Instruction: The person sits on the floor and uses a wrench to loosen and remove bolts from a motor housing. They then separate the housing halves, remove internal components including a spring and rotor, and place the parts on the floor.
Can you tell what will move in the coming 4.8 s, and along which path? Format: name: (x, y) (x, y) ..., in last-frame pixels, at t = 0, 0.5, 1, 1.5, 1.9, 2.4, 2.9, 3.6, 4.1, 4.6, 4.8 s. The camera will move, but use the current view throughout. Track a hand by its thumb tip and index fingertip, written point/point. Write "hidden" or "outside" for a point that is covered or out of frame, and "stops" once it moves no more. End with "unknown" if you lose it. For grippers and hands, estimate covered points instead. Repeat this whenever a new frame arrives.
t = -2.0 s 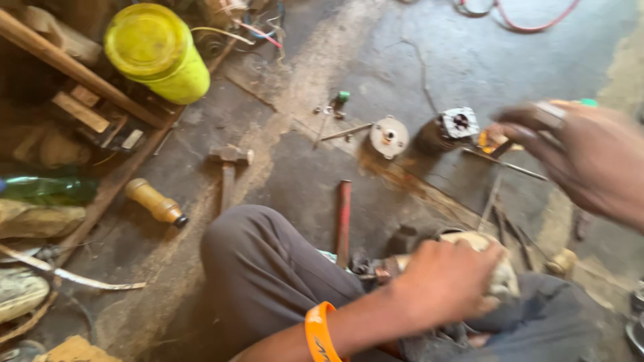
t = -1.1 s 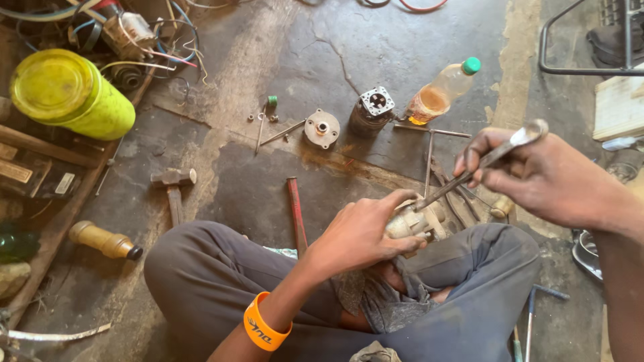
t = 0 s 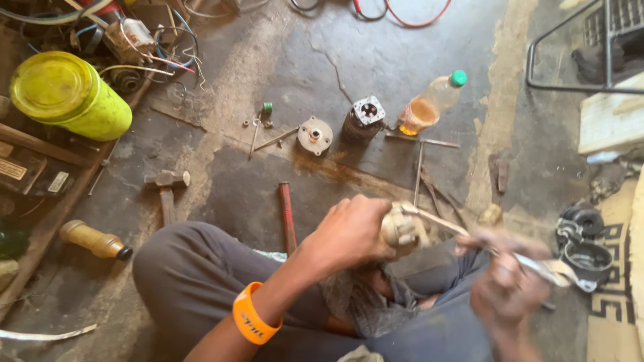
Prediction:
steel combination wrench: (488, 244) (423, 193) (423, 191) (419, 186) (424, 192) (420, 189) (425, 194) (416, 197) (420, 199) (422, 198) (426, 180)
left hand: (404, 253)/(382, 228) (401, 250)/(389, 222) (397, 256)/(387, 222) (391, 253)/(385, 222) (382, 254)/(382, 226) (382, 257)/(381, 227) (406, 265)/(386, 229) stops
right hand: (504, 258)/(496, 238) (405, 210)/(403, 218) (398, 217)/(397, 217) (398, 222)/(396, 212) (404, 221)/(402, 221) (404, 224)/(410, 223) (407, 224)/(398, 224) (401, 223)/(401, 226) (413, 217)/(416, 221) (417, 213)/(402, 209) (422, 208)/(413, 208)

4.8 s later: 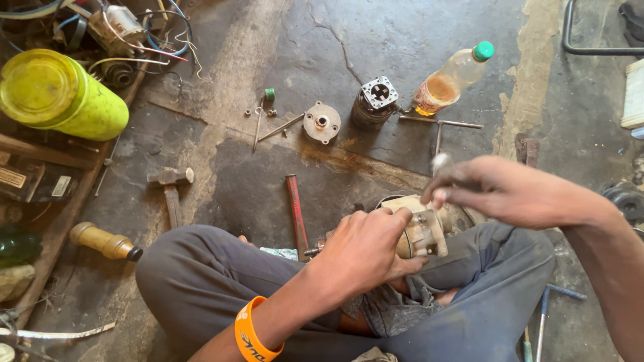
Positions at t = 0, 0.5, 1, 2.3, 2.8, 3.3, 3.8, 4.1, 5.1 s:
steel combination wrench: (445, 171) (453, 187) (471, 186) (404, 160) stops
motor housing with copper rotor: (382, 239) (383, 238) (383, 238) (377, 232) (382, 224) (391, 244) (376, 240) (369, 239) (396, 206)
cream cylindrical solenoid: (409, 228) (410, 225) (411, 227) (426, 223) (429, 216) (408, 238) (390, 241) (394, 229) (454, 213)
small hex nut: hidden hidden (448, 261) hidden (282, 136) stops
left hand: (424, 265)/(401, 227) (426, 265)/(401, 224) (424, 266)/(402, 228) (439, 262)/(417, 228) (441, 232)/(436, 220) (430, 266)/(390, 177) (402, 202)/(371, 151) (329, 162)/(343, 154) (429, 227)/(412, 188)
right hand: (440, 201)/(430, 200) (434, 215)/(440, 220) (454, 196)/(445, 201) (455, 166)/(453, 149) (316, 113)/(316, 106) (417, 267)/(403, 212) (390, 258)/(381, 218) (394, 250)/(393, 204) (434, 228)/(453, 199)

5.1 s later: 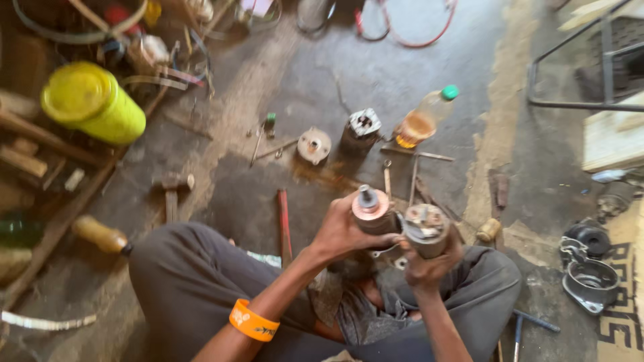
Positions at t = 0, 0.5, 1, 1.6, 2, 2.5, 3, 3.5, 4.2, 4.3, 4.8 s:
motor housing with copper rotor: (374, 221) (403, 209) (390, 232) (390, 238) (387, 235) (379, 234) stops
cream cylindrical solenoid: (426, 229) (467, 220) (446, 246) (590, 229) (549, 241) (347, 141) (313, 113) (326, 118) stops
left hand: (400, 238)/(387, 203) (418, 236)/(409, 188) (405, 256)/(398, 201) (392, 268)/(390, 192) (378, 269)/(382, 190) (321, 201)/(299, 181) (317, 208)/(300, 189) (335, 207)/(319, 180) (344, 162)/(328, 139) (351, 175)/(342, 158) (380, 260)/(384, 200)
right hand: (407, 241)/(426, 218) (437, 232)/(459, 209) (415, 250)/(447, 227) outside/(583, 196) (620, 254)/(519, 215) (344, 163)/(355, 117) (300, 124)/(302, 108) (323, 121)/(326, 99) (507, 270)/(500, 256) (486, 286)/(480, 272) (412, 262)/(422, 226)

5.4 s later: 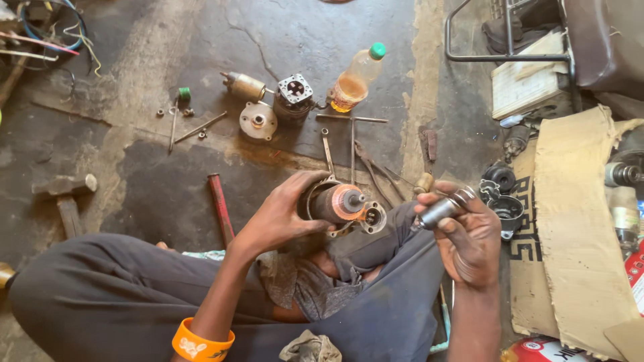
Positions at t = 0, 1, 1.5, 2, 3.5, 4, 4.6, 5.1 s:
motor housing with copper rotor: (330, 205) (330, 207) (332, 205) (334, 206) (339, 202) stops
metal plunger: (436, 213) (418, 213) (385, 215) (389, 212) (397, 213) (428, 212) (394, 214) (389, 212)
steel coil spring: (462, 198) (442, 209) (402, 207) (403, 199) (417, 207) (452, 210) (411, 208) (400, 204)
left hand: (327, 228)/(325, 173) (315, 209)/(303, 155) (325, 213)/(311, 172) (336, 226)/(323, 176) (359, 225)/(333, 166) (362, 226)/(336, 165) (364, 225)/(336, 164) (364, 240)/(335, 167)
right hand: (443, 223)/(443, 187) (423, 225)/(433, 192) (388, 216)/(402, 198) (391, 209)/(403, 190) (401, 213)/(405, 195) (434, 210)/(439, 196) (399, 213)/(402, 196) (391, 211)/(397, 196)

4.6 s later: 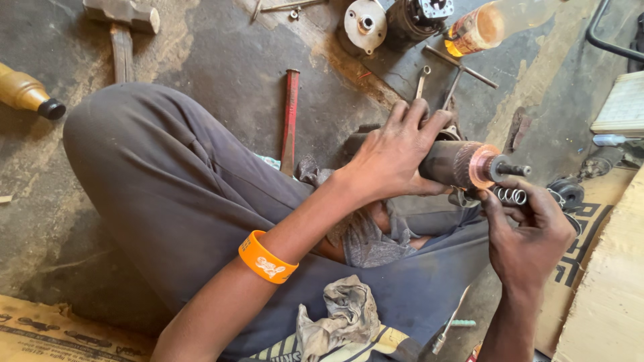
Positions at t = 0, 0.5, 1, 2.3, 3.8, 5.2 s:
metal plunger: (483, 194) (480, 191) (476, 192) (357, 208) (369, 255) (369, 244)
steel coil spring: (511, 196) (500, 187) (503, 193) (379, 201) (389, 258) (400, 249)
left hand: (442, 193)/(446, 115) (436, 208)/(445, 117) (436, 205)/(449, 115) (368, 228)/(368, 198) (366, 269)/(386, 245) (385, 270)/(390, 254)
right hand: (487, 195)/(502, 179) (480, 189)/(497, 177) (471, 197)/(489, 176) (367, 216)/(352, 214) (393, 272)/(389, 268) (400, 266)/(409, 235)

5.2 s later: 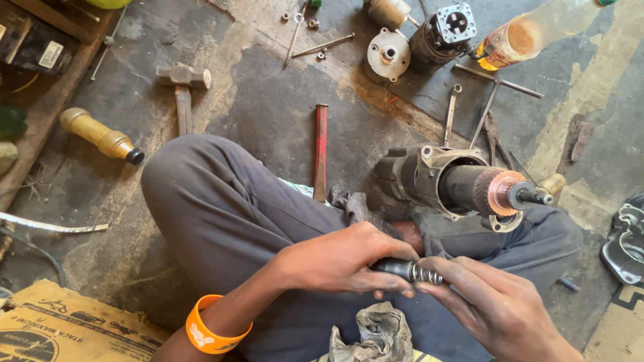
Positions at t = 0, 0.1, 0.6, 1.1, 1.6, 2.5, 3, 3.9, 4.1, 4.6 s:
metal plunger: (395, 268) (397, 273) (396, 258) (402, 260) (401, 256) (405, 265) (398, 273) (405, 275) (396, 277) (392, 272)
steel coil spring: (428, 275) (428, 275) (424, 267) (422, 262) (426, 263) (417, 269) (416, 276) (411, 280) (414, 282) (417, 290)
left hand: (408, 296)/(417, 280) (409, 297)/(419, 276) (404, 280)/(412, 254) (400, 267)/(413, 248) (403, 276)/(411, 244) (405, 282)/(407, 259) (404, 298)/(388, 279) (392, 277)/(406, 261) (392, 285)/(391, 261) (395, 289)/(380, 266)
right hand: (431, 292)/(437, 261) (423, 289)/(434, 261) (416, 272)/(429, 270) (426, 264)/(427, 292) (431, 279)/(423, 258) (423, 276)/(410, 277) (420, 290)/(405, 278) (415, 266)/(425, 297) (414, 276)/(414, 280) (422, 276)/(433, 307)

